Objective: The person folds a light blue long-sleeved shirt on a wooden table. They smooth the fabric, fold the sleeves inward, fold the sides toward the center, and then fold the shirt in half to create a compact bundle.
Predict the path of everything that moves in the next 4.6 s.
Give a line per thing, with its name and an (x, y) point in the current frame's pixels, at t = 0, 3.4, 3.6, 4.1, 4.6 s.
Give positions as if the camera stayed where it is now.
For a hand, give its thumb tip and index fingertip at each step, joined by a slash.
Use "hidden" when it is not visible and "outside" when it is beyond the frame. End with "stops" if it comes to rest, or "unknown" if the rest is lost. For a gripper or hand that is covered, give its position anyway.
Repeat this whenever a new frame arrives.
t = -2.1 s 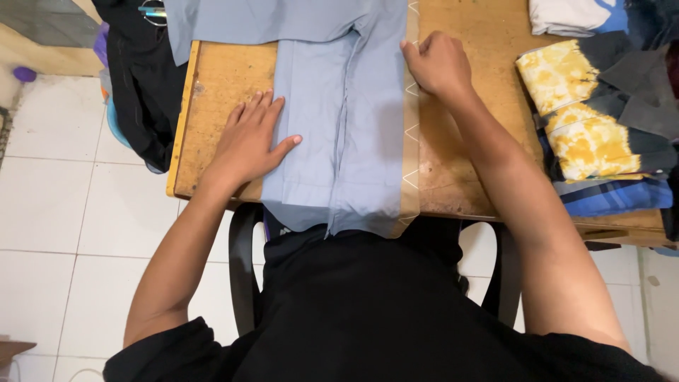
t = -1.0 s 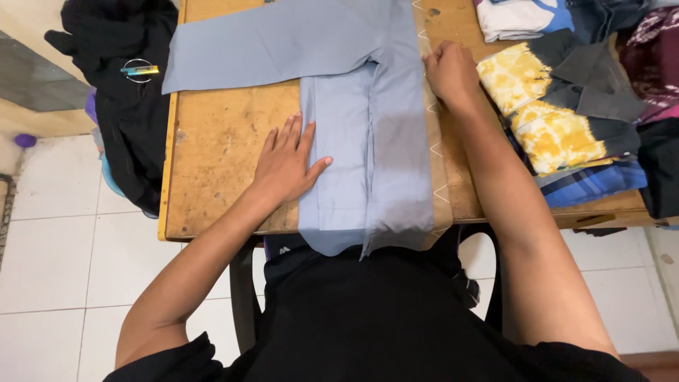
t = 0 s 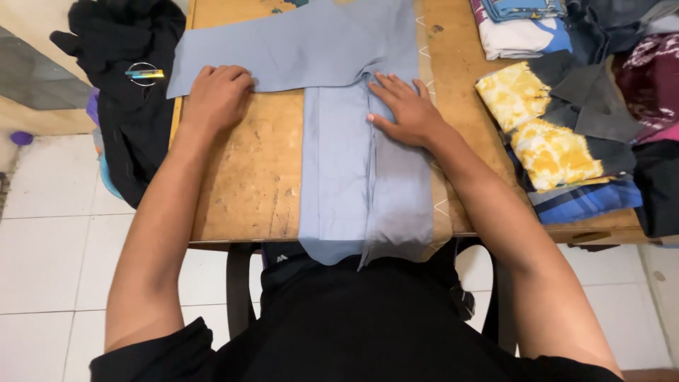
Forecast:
light blue long-sleeved shirt: (366, 119) (355, 110) stops
left hand: (246, 90)/(251, 86) (326, 55)/(311, 28) (339, 76)/(328, 45) (352, 164)/(344, 125) (359, 184)/(364, 150)

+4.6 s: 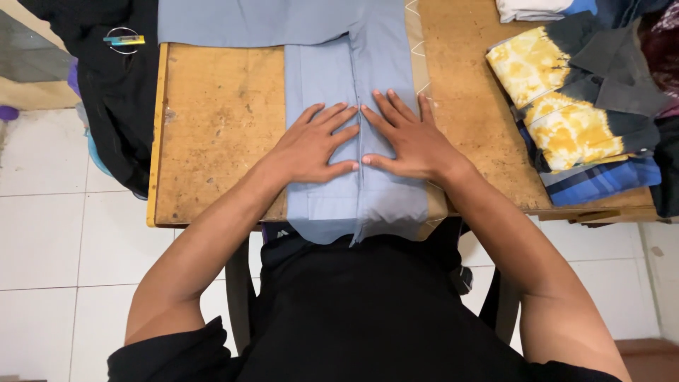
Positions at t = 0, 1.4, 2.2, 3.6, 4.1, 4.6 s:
right hand: (363, 162)/(361, 110) (362, 156)/(378, 105) outside outside (366, 129)/(366, 84) (358, 215)/(342, 164)

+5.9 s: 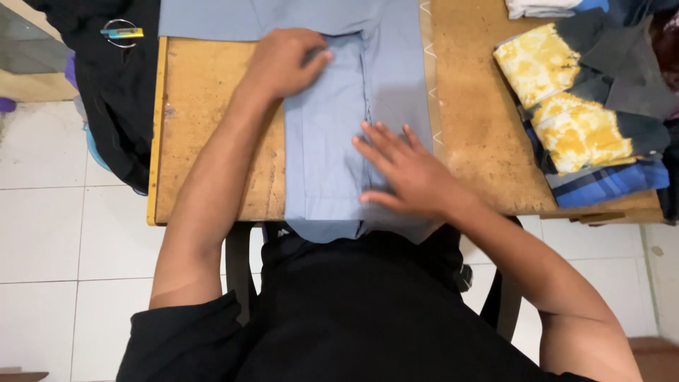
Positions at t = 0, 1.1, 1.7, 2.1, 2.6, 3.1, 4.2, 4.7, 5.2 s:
light blue long-sleeved shirt: (358, 76) (368, 86) (358, 69) (359, 75) (361, 79) (362, 80) (361, 76) (358, 71) (358, 70)
left hand: (328, 56)/(327, 45) (156, 4)/(168, 36) outside (312, 52)/(305, 9) (303, 63)/(302, 10) (294, 57)/(307, 24) (288, 51)/(308, 32) (293, 52)/(312, 38) (310, 25)/(313, 15)
right hand: (358, 197)/(353, 138) (295, 37)/(290, 7) outside outside (381, 35)/(380, 19) (400, 108)/(394, 103) (417, 166)/(425, 150) (362, 202)/(360, 198) (371, 112)/(373, 100)

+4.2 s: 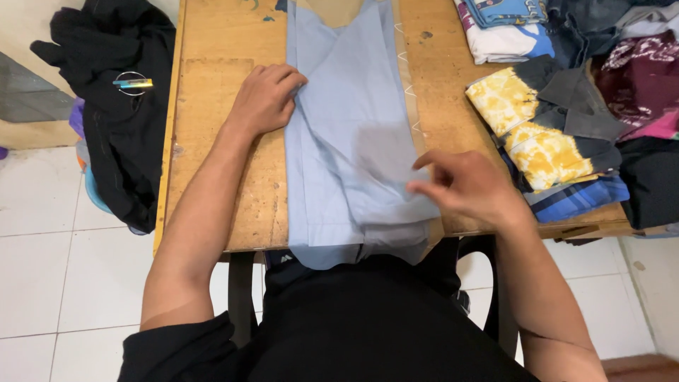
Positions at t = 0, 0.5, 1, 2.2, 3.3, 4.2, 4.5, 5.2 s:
left hand: (287, 98)/(305, 82) (291, 98)/(308, 86) (307, 77)/(309, 68) (338, 72)/(328, 61) (392, 172)/(397, 165) (353, 134)/(354, 97) (356, 178)/(362, 166) (339, 133)/(340, 96)
right hand: (409, 192)/(415, 178) (362, 228)/(359, 224) (364, 147)/(364, 137) outside (371, 39)/(369, 10) (381, 228)/(364, 216) (361, 128)/(347, 118) (346, 59)/(345, 31)

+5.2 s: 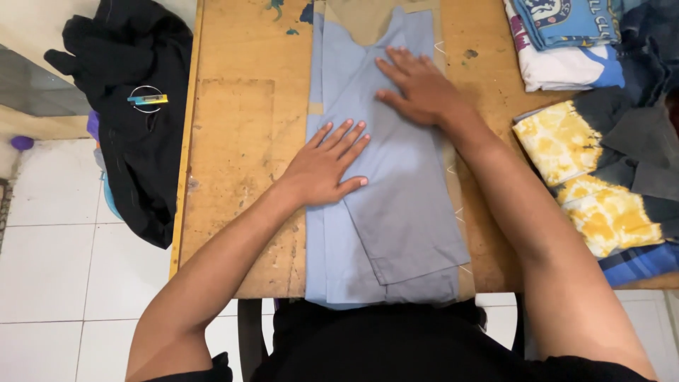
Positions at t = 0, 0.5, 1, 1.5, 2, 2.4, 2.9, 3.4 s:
left hand: (367, 180)/(369, 135) (334, 117)/(321, 100) (331, 104)/(327, 106) (331, 105)/(326, 113) (332, 112)/(326, 115) (332, 112)/(326, 117) (328, 108)/(324, 116) (334, 110)/(329, 116)
right hand: (378, 93)/(378, 57) (453, 32)/(453, 29) (417, 116)/(442, 117) (441, 79)/(461, 90) (446, 80)/(452, 90) (448, 78)/(451, 89) (431, 81)/(448, 85) (434, 84)/(442, 77)

